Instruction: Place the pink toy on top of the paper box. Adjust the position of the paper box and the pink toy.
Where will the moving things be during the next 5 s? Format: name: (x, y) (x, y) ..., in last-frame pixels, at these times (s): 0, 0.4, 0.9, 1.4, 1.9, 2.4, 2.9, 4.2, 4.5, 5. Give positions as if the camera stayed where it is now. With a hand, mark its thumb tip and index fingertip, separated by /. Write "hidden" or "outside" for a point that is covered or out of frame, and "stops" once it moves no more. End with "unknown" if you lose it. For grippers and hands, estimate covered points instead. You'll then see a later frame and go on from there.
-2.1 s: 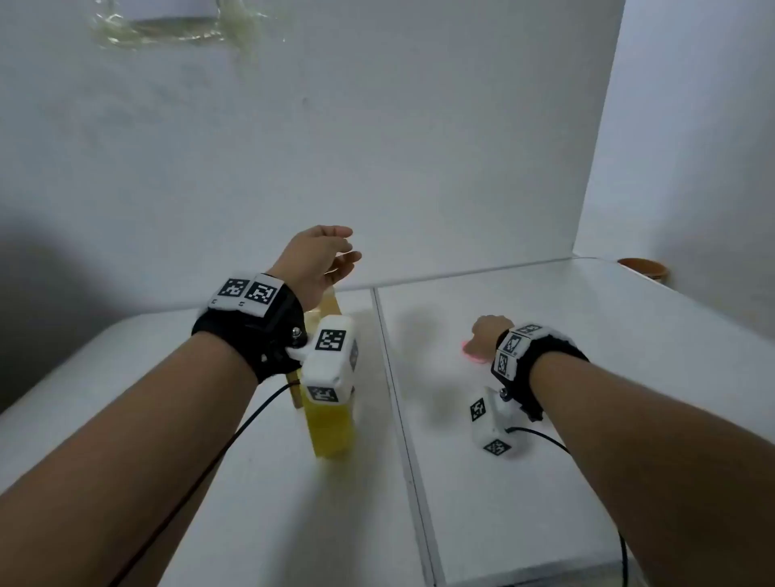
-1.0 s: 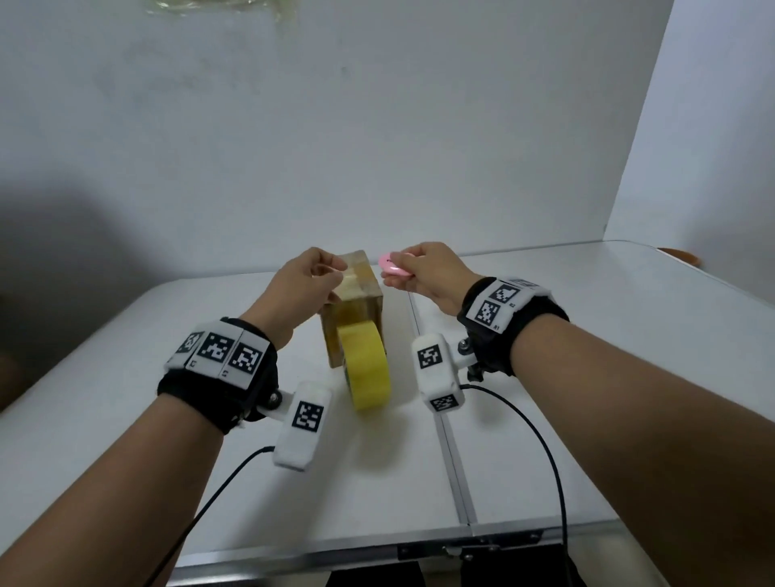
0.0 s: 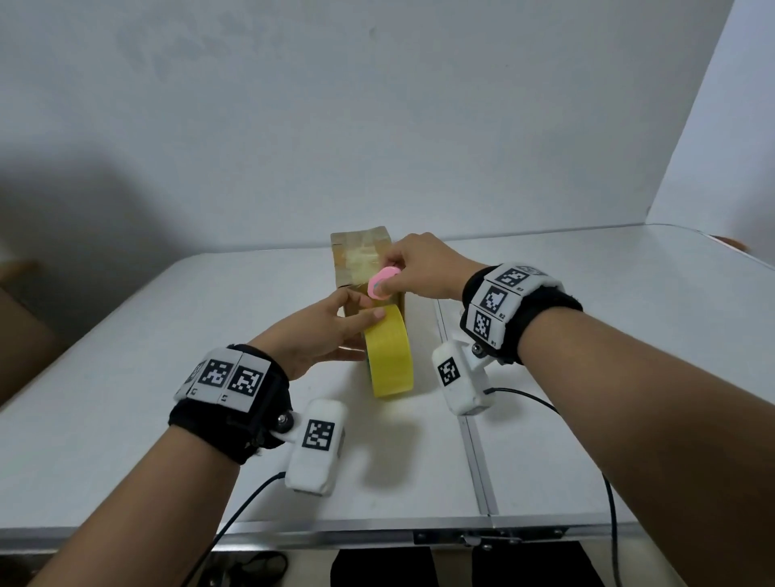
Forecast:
pink oval toy cutter: (384, 282) (383, 288) (381, 289) (380, 293) (377, 295) (379, 294) (365, 244) (357, 256) stops
yellow tape roll: (389, 351) (387, 351) (382, 353) (373, 359) (375, 357) (367, 371) (316, 343) (311, 324) stops
left hand: (386, 311)/(379, 310) (385, 315)/(389, 310) (379, 314)/(390, 312) (373, 315)/(386, 314) (373, 313)/(384, 313) (370, 319)/(381, 330) (312, 302)/(318, 302) (350, 270)/(324, 280) stops
right hand: (375, 289)/(382, 282) (375, 296)/(374, 288) (374, 295)/(372, 286) (375, 300)/(371, 291) (380, 299)/(375, 300) (386, 299)/(384, 296) (362, 248)/(359, 249) (366, 299)/(378, 278) (372, 310)/(386, 280) (347, 308)/(379, 280)

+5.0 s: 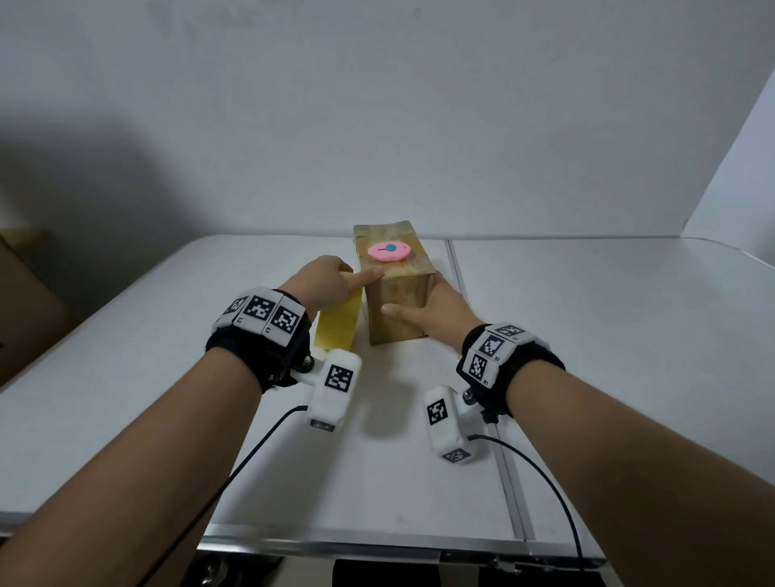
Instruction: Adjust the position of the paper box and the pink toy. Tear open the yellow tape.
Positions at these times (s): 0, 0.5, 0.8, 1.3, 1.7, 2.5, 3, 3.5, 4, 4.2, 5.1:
yellow tape roll: (338, 320) (338, 318) (338, 318) (339, 314) (298, 323) (491, 338) (501, 339) (506, 341) (515, 344) (520, 346) (520, 349)
left hand: (382, 266)/(348, 272) (382, 265)/(348, 272) (382, 266)/(350, 273) (378, 256)/(348, 278) (310, 273)/(316, 268) (510, 285)/(501, 268) (519, 297)/(516, 277) (525, 299)/(512, 286) (529, 298)/(511, 289) (537, 296)/(519, 280) (506, 293)/(514, 287)
right hand: (376, 305)/(406, 276) (399, 310)/(410, 284) (408, 314)/(411, 289) (399, 317)/(416, 278) (432, 309)/(420, 270) (511, 263)/(499, 292) (524, 291)/(524, 299) (524, 280)/(520, 284) (531, 272)/(527, 279) (533, 274)/(529, 280) (532, 290)/(535, 287)

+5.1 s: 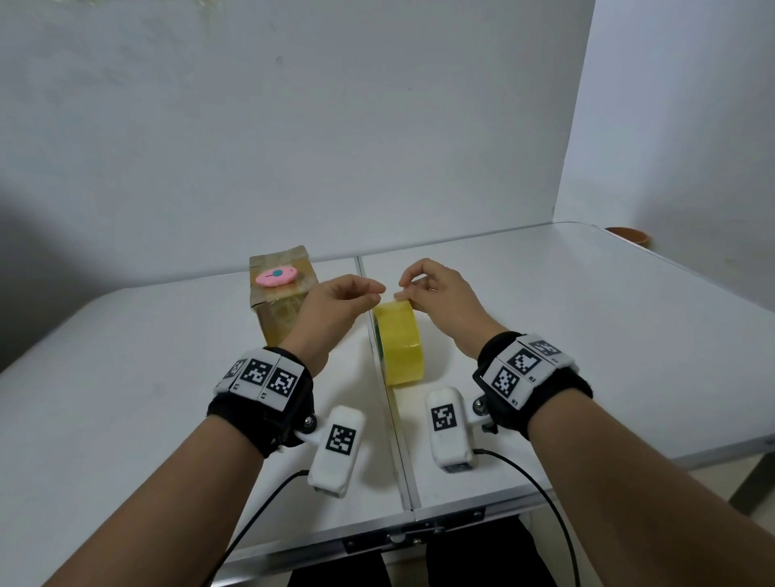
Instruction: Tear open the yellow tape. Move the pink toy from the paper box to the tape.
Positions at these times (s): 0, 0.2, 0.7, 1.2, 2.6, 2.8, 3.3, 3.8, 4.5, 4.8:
yellow tape roll: (398, 344) (399, 344) (397, 344) (394, 344) (395, 349) (396, 351) (402, 360) (447, 302) (455, 290) (457, 290)
left hand: (378, 297)/(384, 290) (379, 297)/(382, 290) (378, 298)/(381, 289) (383, 298)/(386, 292) (384, 300)/(381, 306) (387, 308)/(379, 310) (384, 324)/(389, 322) (380, 248)/(391, 283) (393, 258)/(403, 278) (382, 255)/(392, 268)
right hand: (401, 291)/(400, 288) (401, 294)/(396, 289) (406, 295)/(392, 296) (404, 297)/(396, 291) (397, 300)/(408, 310) (401, 304)/(407, 306) (390, 310)/(398, 304) (446, 294)/(446, 276) (444, 292)/(444, 278) (406, 284)/(420, 260)

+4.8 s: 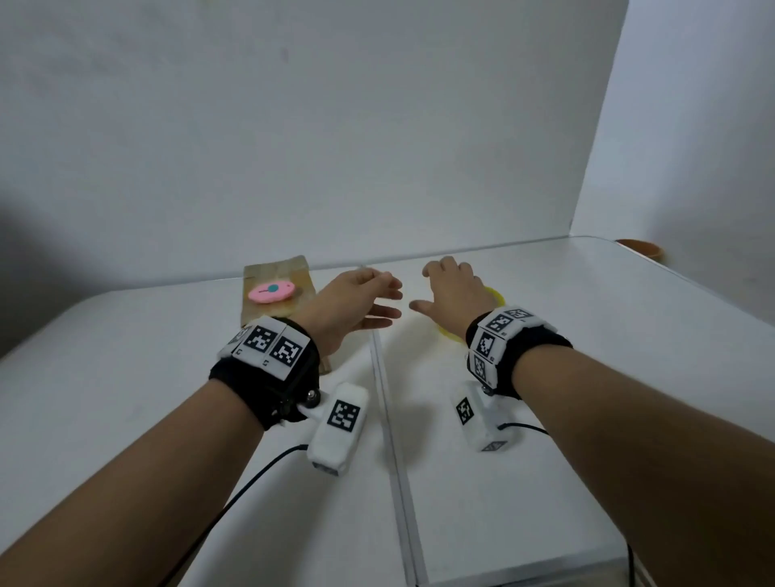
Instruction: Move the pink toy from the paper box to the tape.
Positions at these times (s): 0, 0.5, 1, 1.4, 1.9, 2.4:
pink oval toy cutter: (271, 290) (257, 294) (262, 289) (300, 260) (408, 276) (500, 289)
left hand: (389, 273)/(399, 287) (195, 282)/(203, 275) (188, 304)/(198, 294) (204, 276)/(214, 265) (379, 258)/(389, 247) (444, 279)/(452, 270)
right hand: (413, 302)/(429, 276) (257, 289)/(261, 275) (259, 295)/(275, 303) (283, 258)/(300, 271) (447, 278)/(456, 293) (492, 285)/(504, 282)

